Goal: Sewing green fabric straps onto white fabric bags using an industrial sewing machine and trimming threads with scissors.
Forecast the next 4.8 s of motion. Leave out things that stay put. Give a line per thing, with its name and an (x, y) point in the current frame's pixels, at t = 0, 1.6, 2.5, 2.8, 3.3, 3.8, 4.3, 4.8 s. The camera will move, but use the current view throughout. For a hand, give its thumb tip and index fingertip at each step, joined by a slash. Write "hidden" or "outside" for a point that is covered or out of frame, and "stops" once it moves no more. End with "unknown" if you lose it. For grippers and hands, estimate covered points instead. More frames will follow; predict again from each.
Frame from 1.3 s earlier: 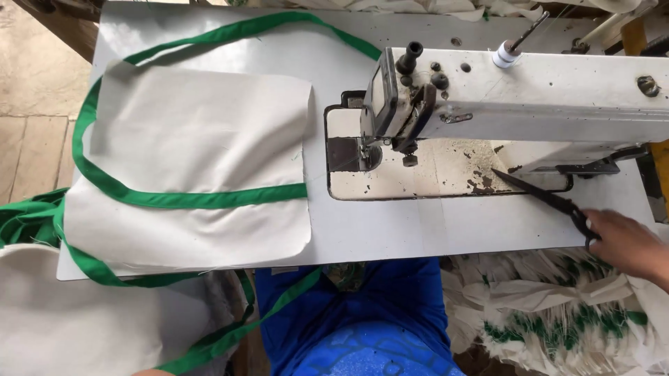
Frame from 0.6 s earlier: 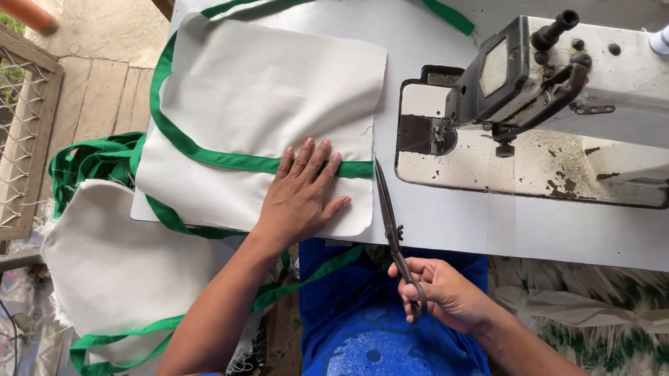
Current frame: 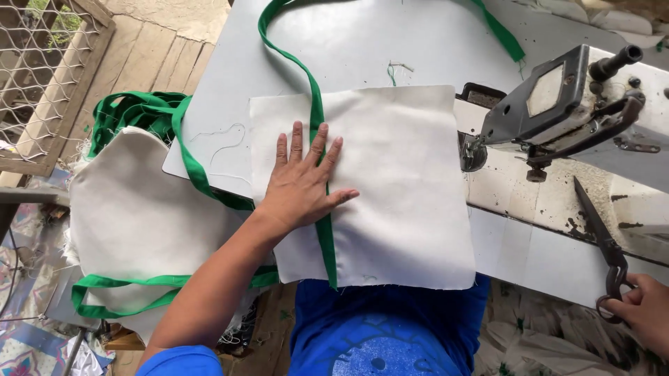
white fabric bag panel: (362, 188) (362, 191) (362, 191) (362, 191) (367, 179) (354, 185) (391, 196) (413, 171)
green fabric strap: (315, 96) hidden (413, 136) (390, 173) (403, 158) (410, 160) (447, 179) (466, 185)

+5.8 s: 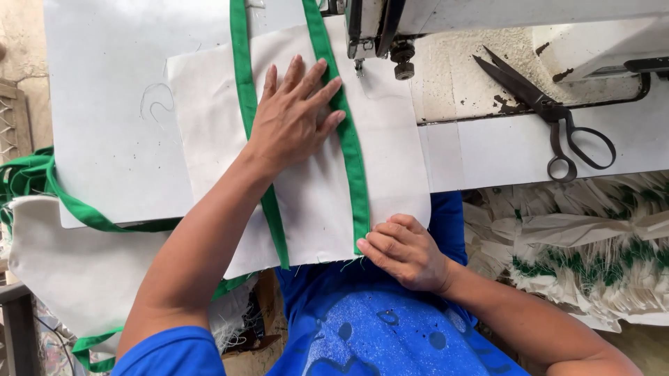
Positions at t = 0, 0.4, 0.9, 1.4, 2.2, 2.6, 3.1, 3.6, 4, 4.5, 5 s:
white fabric bag panel: (305, 148) (321, 164) (324, 149) (315, 145) (323, 159) (344, 157) (348, 139) (333, 140) (337, 133) (323, 140) (325, 139)
green fabric strap: (349, 141) (369, 158) (368, 146) (368, 140) (362, 153) (366, 146) (364, 146) (367, 146) (369, 148) (367, 137) (367, 136)
left hand: (343, 111)/(340, 76) (366, 110)/(353, 63) (359, 99)/(349, 55) (365, 86)/(353, 38) (371, 102)/(354, 42) (351, 40)/(351, 46) (340, 36)/(343, 21) (329, 26)/(346, 26) (350, 38)/(359, 29) unknown
right hand: (371, 243)/(359, 241) (381, 264)/(372, 260) (383, 254)/(373, 251) (382, 245)/(373, 242) (376, 257)/(370, 256) (382, 251)/(376, 250) (385, 244)/(376, 246) (386, 245)/(376, 243) (385, 251)/(376, 245) (382, 252)/(374, 245) (387, 255)/(374, 246)

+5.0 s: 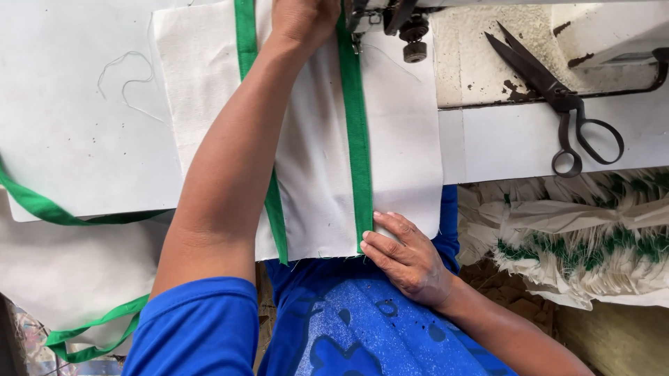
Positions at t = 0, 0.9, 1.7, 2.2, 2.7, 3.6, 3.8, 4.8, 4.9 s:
white fabric bag panel: (308, 131) (304, 149) (304, 142) (309, 133) (306, 137) (304, 139) (305, 134) (302, 144) (301, 142)
green fabric strap: (356, 125) (349, 146) (354, 137) (355, 131) (357, 134) (356, 137) (355, 137) (356, 145) (355, 144)

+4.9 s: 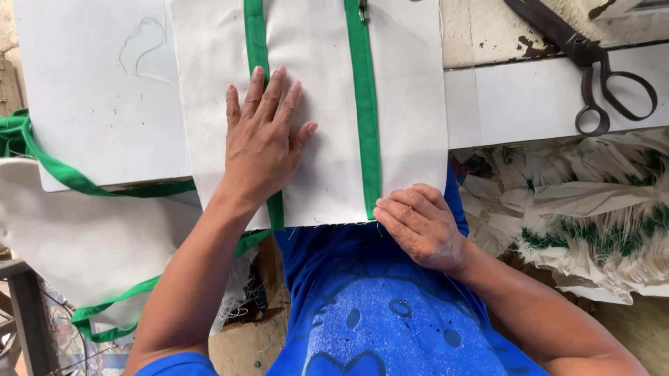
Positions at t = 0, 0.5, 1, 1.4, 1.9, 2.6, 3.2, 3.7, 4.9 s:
white fabric bag panel: (311, 99) (311, 99) (312, 94) (311, 99) (316, 112) (314, 108) (314, 106) (312, 98) (307, 92)
green fabric strap: (366, 99) (366, 93) (368, 94) (366, 96) (367, 105) (365, 84) (366, 82) (364, 82) (365, 92)
left hand: (316, 124)/(302, 83) (375, 107)/(364, 66) (372, 125)/(365, 78) (367, 126)/(363, 77) (377, 132)/(367, 77) (396, 83)/(384, 18) (396, 81)/(388, 17) (394, 84)/(388, 21) (375, 123)/(365, 70)
right hand: (384, 212)/(376, 211) (387, 215)/(378, 213) (383, 221)/(371, 208) (385, 211)/(377, 207) (388, 228)/(381, 219) (385, 219)/(376, 216) (383, 220)/(375, 221) (381, 222)/(377, 225) (382, 214)/(376, 211)

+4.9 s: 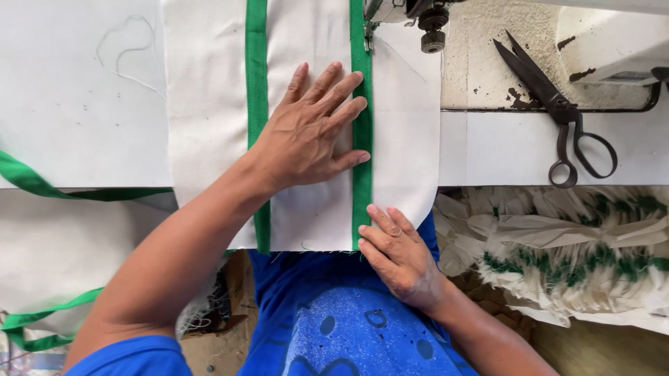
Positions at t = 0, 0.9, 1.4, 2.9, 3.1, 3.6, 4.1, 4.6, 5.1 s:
white fabric bag panel: (303, 117) (297, 88) (285, 43) outside outside outside (226, 54) (265, 120) (247, 113)
green fabric strap: (362, 125) (357, 81) (354, 55) (351, 5) outside outside outside (265, 64) (252, 54)
left hand: (368, 156)/(363, 101) (359, 147)/(358, 94) (361, 81)/(357, 24) (327, 23)/(351, 17) (322, 30)/(349, 10) (318, 5)/outside (229, 102)/(194, 38) (224, 94)/(171, 40) (211, 100)/(160, 48)
right hand: (366, 249)/(361, 244) (359, 197)/(354, 191) (362, 130)/(358, 123) (406, 34)/(403, 15) (410, 24)/(408, 2) (434, 37)/(435, 16) (341, 146)/(343, 106) (340, 152)/(351, 108) (314, 133)/(331, 73)

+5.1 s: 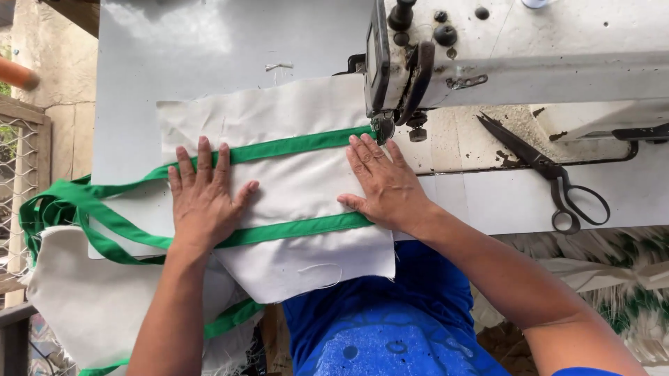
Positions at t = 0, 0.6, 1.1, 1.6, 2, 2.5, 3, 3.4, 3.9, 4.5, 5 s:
white fabric bag panel: (284, 188) (280, 186) (288, 180) (283, 177) (284, 176) (284, 173) (284, 172) (284, 171) (284, 172) (285, 168) (283, 166)
green fabric strap: (287, 145) (259, 147) (282, 141) (272, 138) (272, 137) (272, 135) (273, 134) (272, 134) (273, 132) (272, 129) (270, 127)
left hand: (258, 181)/(221, 147) (157, 174)/(128, 151) (290, 178)/(256, 136) (362, 159)/(364, 134) (360, 156)/(367, 137) (360, 154)/(367, 133) (360, 153)/(367, 134) (360, 152)/(368, 132) (359, 152)/(368, 132) (356, 150)/(370, 126) (354, 147)/(364, 128)
right hand: (338, 200)/(348, 153) (340, 202)/(352, 151) (339, 201)/(354, 151) (362, 222)/(366, 174) (365, 222)/(368, 181) (369, 214)/(369, 183) (373, 212)/(369, 182) (371, 211)/(366, 181) (372, 209)/(368, 180) (371, 208)/(367, 177) (370, 208)/(369, 175)

